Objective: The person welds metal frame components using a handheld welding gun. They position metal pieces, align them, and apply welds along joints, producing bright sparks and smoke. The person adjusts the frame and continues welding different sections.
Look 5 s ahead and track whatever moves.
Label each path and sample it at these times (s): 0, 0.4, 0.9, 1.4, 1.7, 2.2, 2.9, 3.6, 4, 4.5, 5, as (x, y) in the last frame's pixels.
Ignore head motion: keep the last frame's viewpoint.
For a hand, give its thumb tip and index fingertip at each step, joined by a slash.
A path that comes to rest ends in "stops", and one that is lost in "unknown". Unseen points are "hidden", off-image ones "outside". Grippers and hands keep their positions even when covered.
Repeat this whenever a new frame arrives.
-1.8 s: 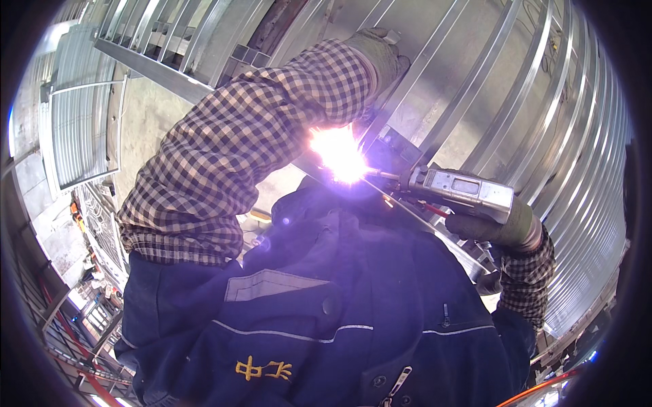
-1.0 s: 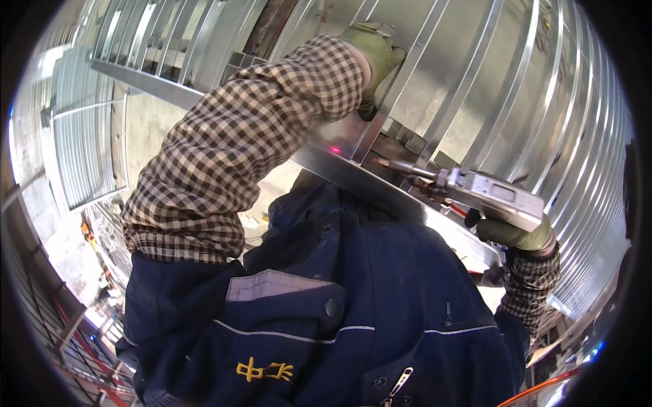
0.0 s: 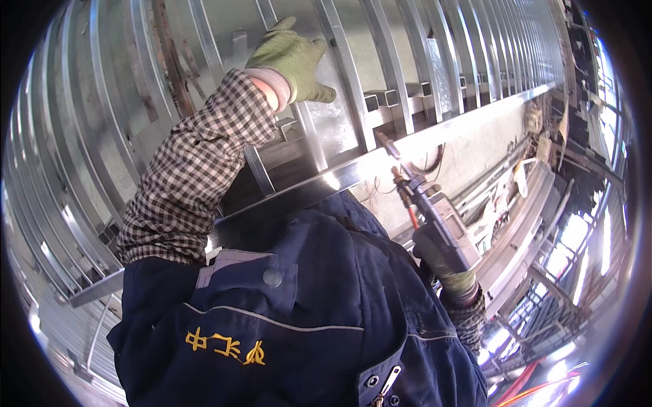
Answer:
handheld silver welding gun: (438, 216) (417, 239) (430, 269) (454, 312) (469, 313) (479, 309) (479, 269) (462, 254) (458, 253) (461, 258) (465, 263)
left hand: (331, 93)/(316, 44) (344, 112)/(319, 76) (367, 133)/(338, 97) (395, 178)/(367, 144) (406, 184)/(379, 157) (402, 169)/(390, 159) (409, 185)/(378, 147) (414, 182)/(385, 158) (408, 172)/(387, 159) (423, 178)/(404, 151) (424, 182)/(393, 151)
right hand: (420, 239)/(419, 242) (402, 267)/(417, 222) (414, 298)/(439, 246) (440, 335)/(460, 290) (452, 336)/(472, 290) (462, 331)/(476, 291) (455, 291)/(481, 244) (445, 269)/(476, 219) (446, 270)/(474, 216) (440, 273)/(478, 224) (444, 276)/(481, 226)

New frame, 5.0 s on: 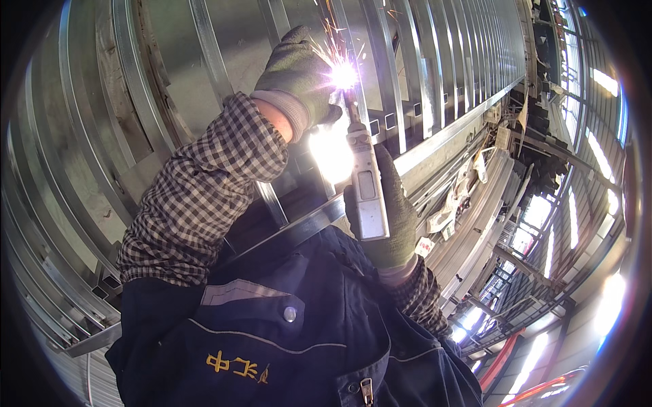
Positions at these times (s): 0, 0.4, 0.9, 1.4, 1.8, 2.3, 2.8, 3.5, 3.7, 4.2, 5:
handheld silver welding gun: (366, 178) (398, 190) (435, 163) (395, 128) (393, 130) (396, 133) (393, 139) (395, 151) (401, 150) (404, 142) (417, 174)
left hand: (334, 113)/(308, 87) (329, 111)/(303, 90) (329, 54)/(320, 35) (265, 119)/(264, 106) (259, 120)/(262, 110) (260, 121)/(260, 115) (265, 121)/(262, 117) (262, 118)/(255, 114) (263, 116)/(253, 114) (256, 121)/(248, 112) (254, 113)/(247, 110)
right hand: (347, 190)/(381, 146) (375, 207)/(392, 169) (425, 195)/(418, 178) (398, 161)/(378, 142) (395, 159)/(372, 134) (395, 162)/(373, 139) (395, 173)/(376, 152) (396, 183)/(377, 157) (401, 182)/(383, 161) (407, 173)/(382, 148) (422, 202)/(397, 179)

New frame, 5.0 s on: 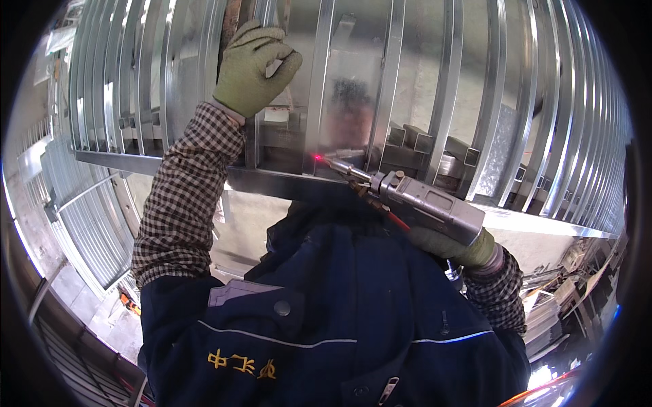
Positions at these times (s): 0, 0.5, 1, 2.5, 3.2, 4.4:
handheld silver welding gun: (423, 200) (419, 197) (420, 197) (521, 219) (526, 184) (510, 171)
left hand: (295, 57)/(289, 51) (298, 56)/(293, 48) (300, 55)/(295, 45) (289, 53)/(282, 44) (263, 129)/(270, 136) (260, 129)/(267, 135)
right hand: (409, 237)/(396, 191) (406, 236)/(395, 191) (410, 237)/(400, 191) (498, 247)/(506, 218) (524, 219)/(509, 183) (517, 204)/(499, 178)

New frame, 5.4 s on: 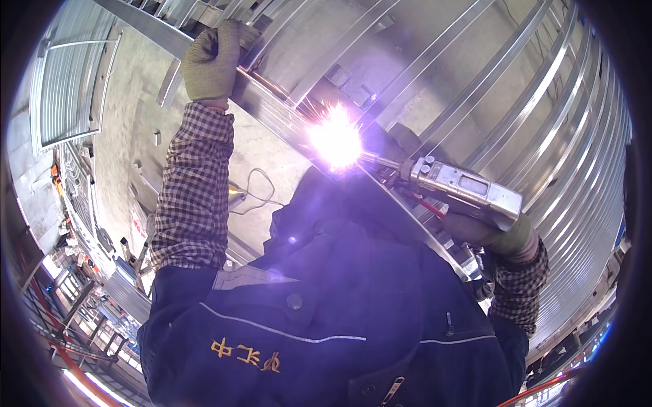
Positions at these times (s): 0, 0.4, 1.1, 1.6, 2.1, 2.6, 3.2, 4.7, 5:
handheld silver welding gun: (456, 185) (473, 202) (508, 252) (497, 247) (498, 245) (495, 240) (498, 242) (420, 292) (390, 293)
left hand: (231, 25)/(234, 39) (235, 23)/(234, 34) (346, 35)/(337, 23) (432, 152)/(475, 110) (436, 151)/(470, 113) (437, 150)/(471, 109) (439, 149)/(472, 109) (450, 147)/(471, 110) (445, 157)/(462, 118)
right hand: (450, 229)/(440, 184) (459, 242)/(455, 205) (499, 283)/(499, 249) (487, 276)/(485, 247) (490, 274)/(486, 240) (489, 272)/(484, 241) (490, 273)/(486, 240) (395, 295)/(426, 276) (363, 293)/(410, 281)

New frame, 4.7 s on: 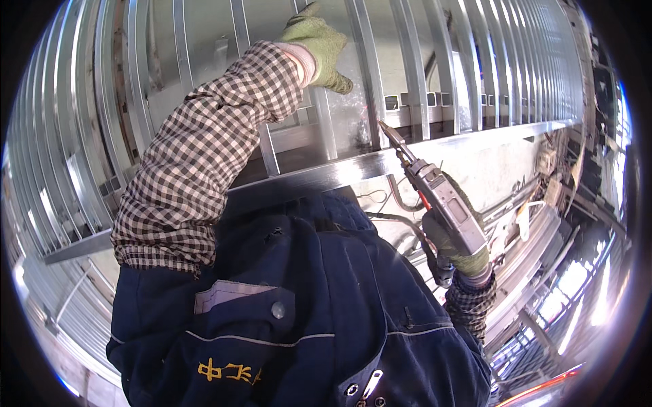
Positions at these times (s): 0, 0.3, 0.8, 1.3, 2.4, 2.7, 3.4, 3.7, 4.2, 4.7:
handheld silver welding gun: (443, 201) (423, 227) (394, 245) (404, 264) (436, 276) (417, 227) (389, 197) (389, 197) (390, 200) (393, 207)
left hand: (345, 89)/(328, 47) (350, 99)/(329, 60) (353, 120)/(328, 82) (371, 137)/(340, 111) (375, 136)/(350, 111) (368, 127)/(343, 102) (364, 124)/(353, 97) (364, 121)/(355, 100) (365, 117)/(355, 96) (368, 119)/(348, 93)
right hand: (430, 223)/(434, 187) (406, 247)/(426, 204) (384, 261)/(410, 218) (389, 279)/(412, 249) (415, 298)/(444, 246) (392, 241)/(423, 193) (373, 206)/(410, 154) (369, 209)/(410, 158) (367, 209)/(411, 158) (369, 215)/(412, 169)

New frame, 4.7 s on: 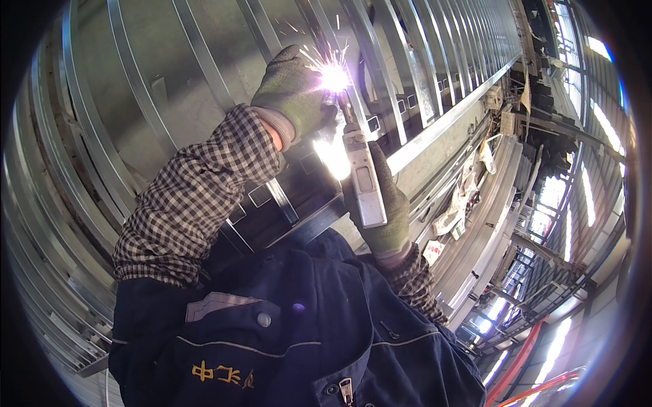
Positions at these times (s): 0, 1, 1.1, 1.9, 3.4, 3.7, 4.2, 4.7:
handheld silver welding gun: (364, 174) (369, 137) (370, 137) (377, 126) (393, 132) (408, 133) (407, 132) (407, 182)
left hand: (331, 108)/(310, 87) (252, 42)/(234, 26) (251, 42)/(233, 27) (248, 43)/(231, 33) (214, 27)/(195, 10) (186, 46)/(164, 22) (185, 51)/(162, 28) (165, 45)/(142, 25)
right hand: (347, 183)/(373, 144) (370, 169)/(357, 145) (372, 168)/(356, 144) (381, 154)/(359, 134) (385, 155)/(374, 134) (410, 152)/(385, 131) (400, 135)/(382, 122) (409, 209)/(402, 203)

